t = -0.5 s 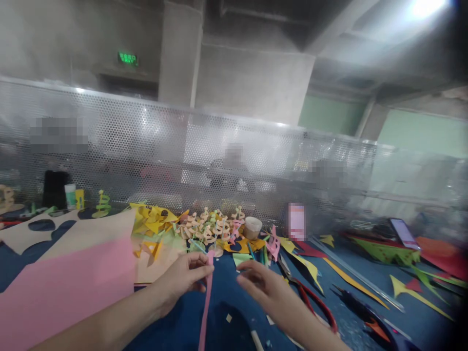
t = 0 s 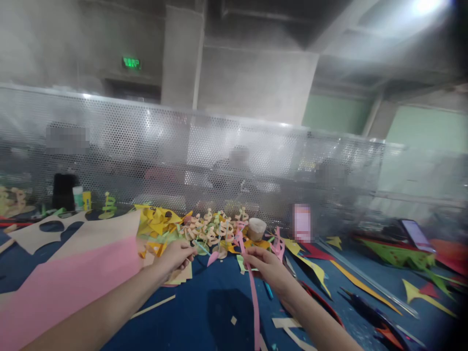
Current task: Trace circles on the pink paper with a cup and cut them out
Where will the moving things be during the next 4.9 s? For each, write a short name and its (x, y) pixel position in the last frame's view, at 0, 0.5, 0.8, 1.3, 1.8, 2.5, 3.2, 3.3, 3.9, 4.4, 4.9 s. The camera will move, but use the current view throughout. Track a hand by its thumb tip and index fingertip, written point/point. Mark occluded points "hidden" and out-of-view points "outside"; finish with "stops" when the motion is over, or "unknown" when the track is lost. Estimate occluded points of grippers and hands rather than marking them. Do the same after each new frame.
pink paper strip: (254, 291) (264, 295) (267, 297) (270, 311) (257, 298) outside stops
blue stick with round pink base: (211, 256) (211, 255) (223, 269) (225, 276) (224, 277) (228, 279) (225, 276) (225, 274) stops
blue hot glue gun: (374, 316) (374, 316) (374, 316) (374, 316) (374, 316) (373, 278) (372, 242) (372, 237) (265, 279) (256, 286) (256, 287)
left hand: (200, 245)/(198, 252) (208, 247)/(207, 249) (220, 264)/(219, 270) (225, 274)/(223, 274) (228, 268)/(226, 271) (231, 272)/(228, 274) (228, 267)/(228, 269) (227, 265)/(228, 267) (223, 262)/(225, 266) (225, 264)/(225, 269) (226, 264)/(226, 270)
right hand: (240, 253)/(244, 259) (237, 264)/(242, 269) (241, 265)/(243, 267) (239, 269)/(237, 269) (243, 283)/(243, 291) unknown

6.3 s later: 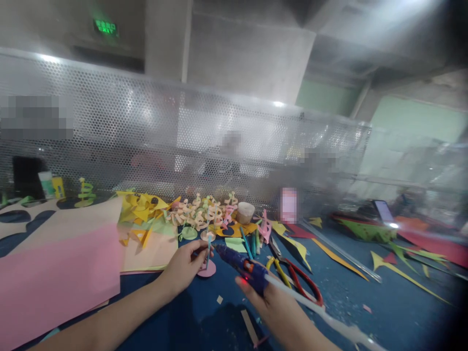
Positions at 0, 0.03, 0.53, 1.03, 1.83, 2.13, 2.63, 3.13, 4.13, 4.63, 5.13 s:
pink paper strip: (260, 341) (260, 341) (260, 341) (260, 341) (268, 297) (245, 284) (247, 288) (246, 286) (216, 247) (212, 250) (211, 249)
blue hot glue gun: (245, 268) (250, 267) (364, 269) (342, 287) stops
left hand: (211, 249)/(213, 253) (211, 249)/(213, 254) (212, 249)/(213, 251) (212, 248)/(212, 251) (212, 250)/(211, 252) (212, 250)/(211, 254) (212, 251)/(213, 246) (210, 251)/(209, 238) (212, 254)/(211, 245) (211, 257)/(214, 257) (206, 256)/(211, 256)
right hand: (238, 276)/(238, 269) (241, 274)/(240, 274) (344, 272)/(349, 288) (337, 274)/(359, 291) (234, 249)/(230, 251) (224, 246)/(218, 242) (223, 246)/(217, 245) (222, 249)/(217, 247) (214, 248)/(214, 246) (214, 246)/(215, 247) (213, 245)/(220, 236)

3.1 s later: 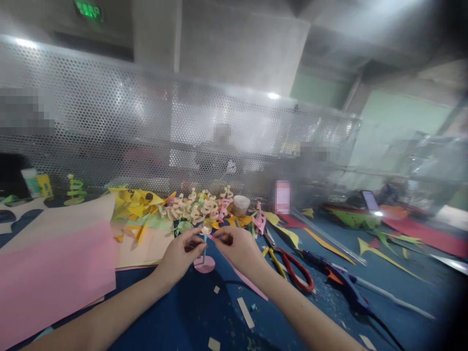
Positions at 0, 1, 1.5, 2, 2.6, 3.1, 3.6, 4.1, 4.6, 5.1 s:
pink paper strip: (241, 276) (211, 239) (208, 243) (207, 242) (231, 268) (188, 282) (197, 234) (200, 243) (206, 232) (214, 243)
blue stick with round pink base: (204, 254) (205, 257) (203, 257) (204, 252) (202, 250) (199, 258) (206, 262) (211, 260) (217, 259) (203, 240)
left hand: (206, 244)/(204, 231) (208, 246)/(207, 238) (207, 250)/(210, 249) (202, 248)/(207, 249) (202, 247)/(205, 245) (200, 249)/(206, 248) (214, 258)/(217, 269) (213, 257)/(221, 264) (213, 258)/(219, 264) (203, 239)/(207, 242)
right hand: (217, 241)/(213, 240) (209, 240)/(210, 239) (210, 239)/(211, 240) (208, 237)/(215, 229) (240, 256)/(220, 253) (205, 258)/(204, 258) (211, 238)/(212, 240) (218, 234)/(199, 230) (216, 240)/(210, 239) (219, 241)/(215, 240)

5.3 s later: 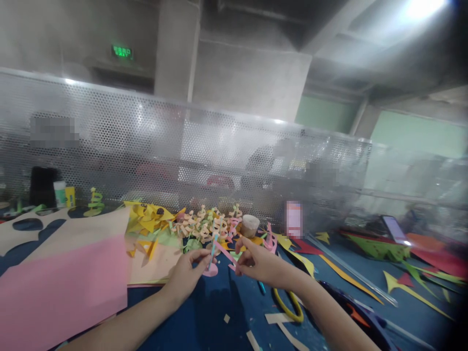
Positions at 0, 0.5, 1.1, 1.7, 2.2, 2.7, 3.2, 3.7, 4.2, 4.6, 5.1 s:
pink paper strip: (229, 257) (223, 270) (223, 276) (229, 262) (228, 264) (227, 261) (223, 260) (220, 261) (217, 263) (220, 265) (229, 269)
blue stick with round pink base: (212, 258) (212, 268) (216, 282) (222, 280) (221, 280) (221, 275) (219, 273) (217, 275) (216, 274) (216, 274) (217, 270)
left hand: (212, 256)/(216, 259) (214, 261)/(216, 262) (217, 281)/(224, 280) (223, 280)/(222, 266) (224, 278)/(228, 270) (222, 274)/(226, 267) (222, 271)/(219, 248) (222, 273)/(215, 264) (222, 270)/(216, 267) (222, 271)/(218, 268) (223, 265)/(222, 271)
right hand: (241, 269)/(236, 256) (232, 280)/(223, 286) (225, 266)/(220, 266) (219, 256)/(221, 263) (220, 259)/(221, 265) (234, 250)/(228, 242) (225, 268)/(221, 276) (224, 268)/(224, 269) (219, 270)/(219, 268) (221, 267)/(221, 266) (230, 250)/(223, 250)

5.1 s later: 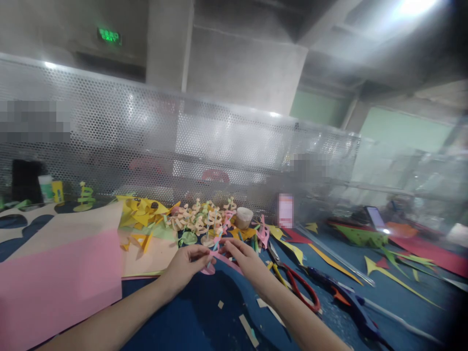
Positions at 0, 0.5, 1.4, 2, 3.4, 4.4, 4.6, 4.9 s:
pink paper strip: (223, 259) (223, 257) (215, 253) (221, 254) (214, 249) (216, 247) (216, 247) (223, 256)
blue hot glue gun: (341, 292) (341, 292) (341, 292) (341, 292) (256, 272) (249, 270) (248, 272) (269, 269)
right hand: (224, 241)/(217, 241) (223, 245)/(219, 244) (218, 260)/(219, 261) (267, 254)/(272, 260) (251, 287)/(245, 277) (249, 288)/(238, 273) (249, 289)/(239, 275) (263, 289)/(260, 286)

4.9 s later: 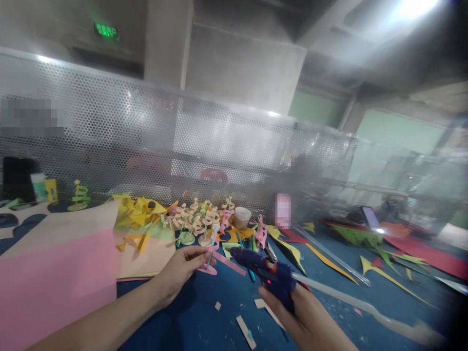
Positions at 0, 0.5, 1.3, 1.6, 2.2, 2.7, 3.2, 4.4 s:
pink paper strip: (220, 256) (221, 260) (225, 265) (225, 273) (224, 274) (233, 289) (232, 284) (232, 297)
blue stick with round pink base: (209, 259) (209, 259) (214, 262) (217, 271) (216, 289) (225, 290) (223, 279) (224, 298)
blue hot glue gun: (267, 270) (346, 267) (342, 300) stops
left hand: (214, 255)/(215, 257) (214, 254)/(214, 254) (217, 263)/(215, 258) (220, 271)/(218, 264) (216, 294)/(221, 284) (219, 300)/(221, 259) (225, 288)/(218, 267) (220, 302)/(223, 291)
right hand: (261, 290)/(258, 287) (336, 275)/(332, 288) (264, 280)/(249, 278) (231, 294)/(227, 292) (224, 289)/(218, 287) (219, 275)/(223, 279) (227, 273)/(224, 264) (219, 288)/(215, 288)

